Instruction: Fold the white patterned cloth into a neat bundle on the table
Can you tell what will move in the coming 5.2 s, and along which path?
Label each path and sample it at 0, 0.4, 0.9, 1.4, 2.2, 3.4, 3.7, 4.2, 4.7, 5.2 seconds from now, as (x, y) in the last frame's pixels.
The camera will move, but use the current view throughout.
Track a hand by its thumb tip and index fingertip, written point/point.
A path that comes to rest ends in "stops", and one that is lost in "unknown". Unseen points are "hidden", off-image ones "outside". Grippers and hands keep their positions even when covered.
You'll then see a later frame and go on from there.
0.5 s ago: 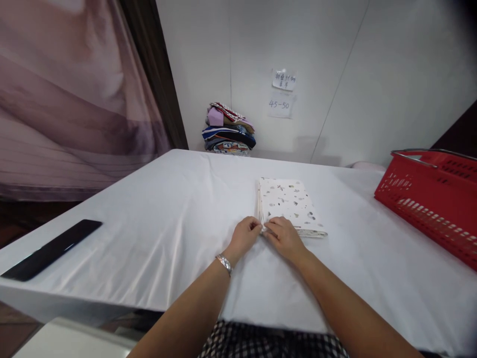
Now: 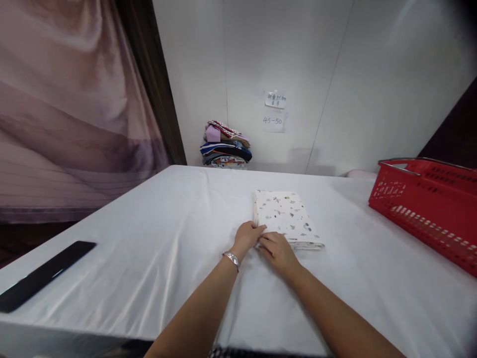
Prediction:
left hand: (264, 226)/(259, 234) (262, 221)/(257, 229) (262, 215)/(257, 223) (261, 213)/(254, 215) (277, 241)/(278, 236) (274, 236)/(273, 245) (273, 234)/(274, 237) (274, 238)/(275, 243) stops
right hand: (260, 247)/(256, 243) (261, 250)/(254, 244) (299, 226)/(295, 223) (298, 229)/(296, 225) (317, 239)/(313, 232) (308, 234)/(302, 234) (308, 237)/(302, 237) (308, 240)/(301, 239) (308, 237)/(303, 239) (311, 238)/(305, 239)

